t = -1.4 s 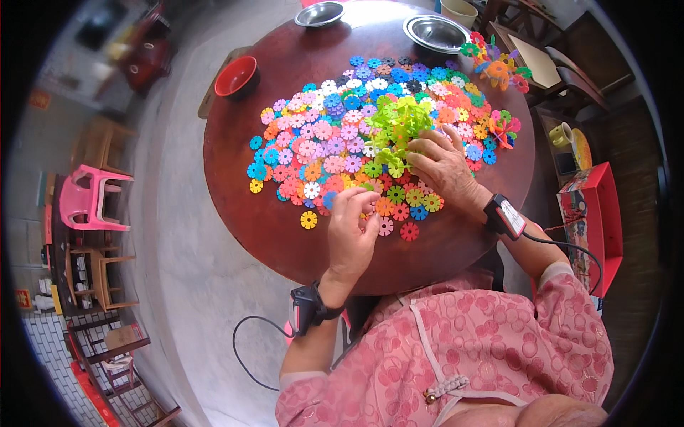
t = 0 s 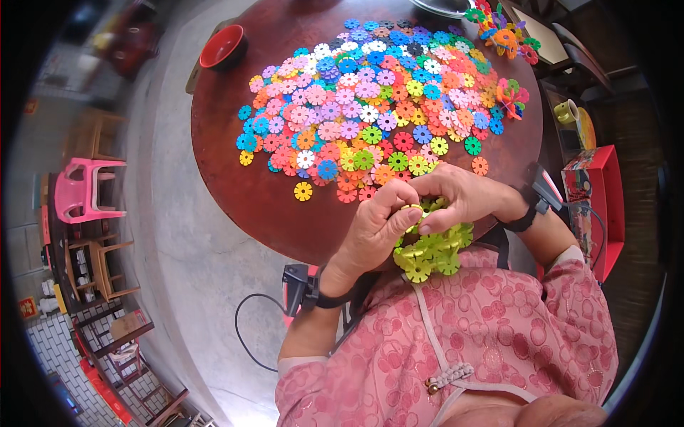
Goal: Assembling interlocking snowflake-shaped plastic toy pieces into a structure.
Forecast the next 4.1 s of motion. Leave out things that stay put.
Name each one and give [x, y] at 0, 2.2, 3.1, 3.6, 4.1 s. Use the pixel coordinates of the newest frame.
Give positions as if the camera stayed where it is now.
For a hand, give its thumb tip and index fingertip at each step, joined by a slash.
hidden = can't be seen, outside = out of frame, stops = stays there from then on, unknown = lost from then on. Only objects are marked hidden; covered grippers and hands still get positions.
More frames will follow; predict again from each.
lime green snowflake structure: [432, 243] [448, 231] [423, 236] [438, 244] [437, 239]
left hand: [417, 211]/[412, 203] [395, 194]/[397, 202] [400, 192]/[398, 185] [420, 219]/[411, 211] [401, 199]/[397, 189]
right hand: [420, 229]/[410, 206] [431, 216]/[422, 204] [421, 213]/[413, 203] [417, 212]/[418, 219] [417, 203]/[416, 212]

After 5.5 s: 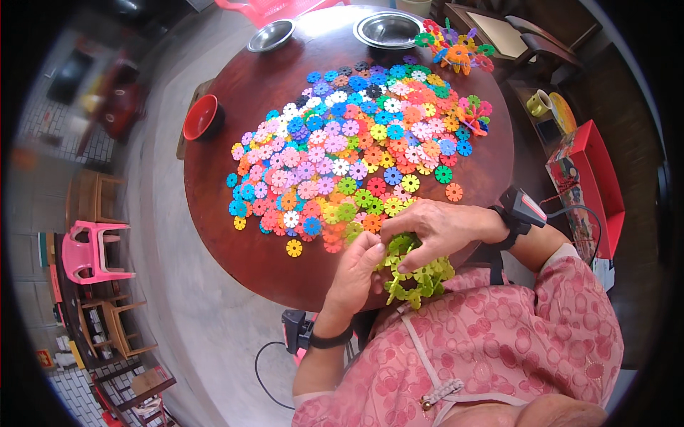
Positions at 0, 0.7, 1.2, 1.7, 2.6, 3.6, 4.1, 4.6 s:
lime green snowflake structure: [417, 271] [418, 247] [423, 275] [413, 265] [417, 271] [430, 271] [429, 267] [422, 272]
left hand: [377, 238]/[384, 246] [367, 230]/[359, 214] [402, 251]/[383, 247] [385, 246]/[378, 242] [383, 256]/[383, 248] [402, 266]/[397, 249] [400, 259]/[389, 242] [396, 258]/[389, 242]
right hand: [405, 267]/[392, 242] [407, 232]/[388, 213] [398, 266]/[391, 235] [398, 268]/[380, 233] [404, 268]/[387, 251] [406, 267]/[415, 250] [405, 254]/[404, 243] [403, 261]/[408, 249]

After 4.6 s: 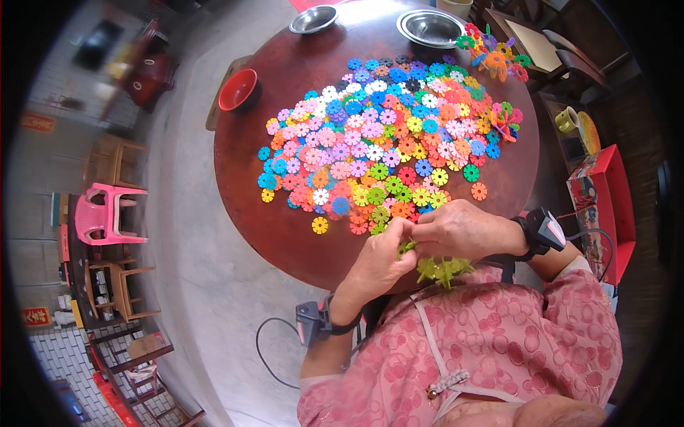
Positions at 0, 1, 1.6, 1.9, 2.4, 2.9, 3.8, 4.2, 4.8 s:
lime green snowflake structure: [440, 265] [413, 210] [404, 182] [404, 182] [404, 182] [404, 182] [416, 187] [424, 208] [432, 273]
left hand: [417, 247]/[413, 232] [390, 201]/[379, 188] [418, 239]/[405, 217] [436, 262]/[427, 247] [378, 226]/[371, 218] [366, 189]/[350, 163] [407, 203]/[394, 170] [430, 220]/[403, 173] [420, 235]/[411, 234]
right hand: [424, 251]/[430, 241] [411, 186]/[405, 172] [425, 234]/[427, 210] [432, 263]/[437, 246] [445, 180]/[455, 175] [445, 166]/[442, 136] [432, 214]/[426, 151] [430, 222]/[428, 179] [435, 254]/[406, 232]

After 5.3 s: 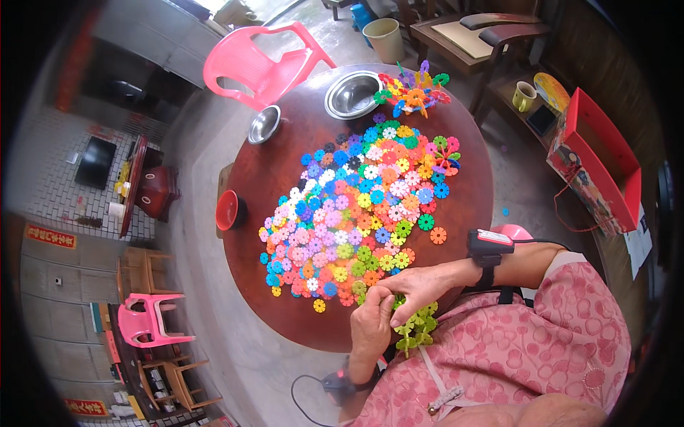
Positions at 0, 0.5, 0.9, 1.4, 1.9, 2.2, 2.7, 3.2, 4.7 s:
lime green snowflake structure: [415, 322] [402, 299] [409, 310] [408, 290] [416, 287] [418, 292] [410, 296] [392, 276] [429, 307]
left hand: [390, 293]/[387, 292] [360, 283]/[356, 276] [396, 274]/[375, 238] [366, 263]/[352, 245] [401, 301]/[396, 274] [395, 293]/[380, 271] [396, 289]/[390, 266] [377, 279]/[355, 258] [388, 304]/[396, 292]
right hand: [396, 324]/[379, 303] [390, 280]/[381, 274] [387, 285]/[389, 272] [382, 246]/[393, 246] [389, 229]/[393, 222] [410, 273]/[409, 254] [396, 280]/[387, 269] [394, 262]/[383, 243] [398, 290]/[398, 279]

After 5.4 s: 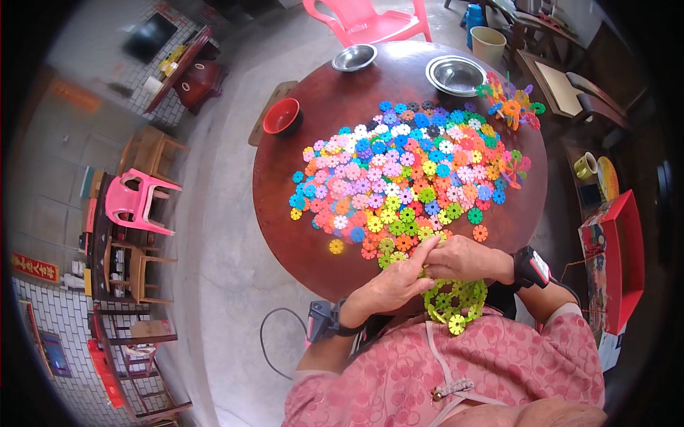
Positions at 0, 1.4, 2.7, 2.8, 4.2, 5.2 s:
lime green snowflake structure: [454, 300] [450, 298] [451, 267] [451, 267] [444, 294] [447, 286]
left hand: [430, 278]/[434, 231] [375, 189]/[370, 190] [444, 252]/[435, 213] [443, 251]/[436, 212] [425, 262]/[420, 266] [415, 256]/[410, 256]
right hand: [429, 273]/[431, 264] [421, 255]/[420, 253] [438, 207]/[436, 210] [438, 209]/[436, 210] [431, 274]/[432, 253] [425, 267]/[436, 255]

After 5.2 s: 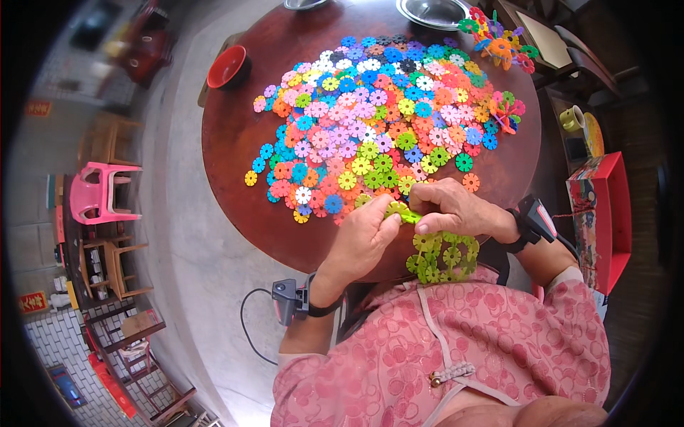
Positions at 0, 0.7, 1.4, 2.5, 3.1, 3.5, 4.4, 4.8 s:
lime green snowflake structure: [440, 248] [427, 244] [427, 249] [432, 246] [439, 249] [427, 240] [420, 224] [428, 249]
left hand: [399, 213]/[392, 212] [406, 216]/[400, 184] [386, 201]/[393, 189] [408, 222]/[399, 202] [396, 227]/[393, 219] [368, 196]/[356, 164] [400, 213]/[395, 181] [406, 228]/[402, 205]
right hand: [414, 227]/[424, 209] [411, 208]/[416, 193] [427, 160]/[429, 172] [419, 214]/[410, 199] [422, 226]/[414, 213] [411, 207]/[405, 195] [417, 211]/[406, 182] [415, 227]/[412, 204]

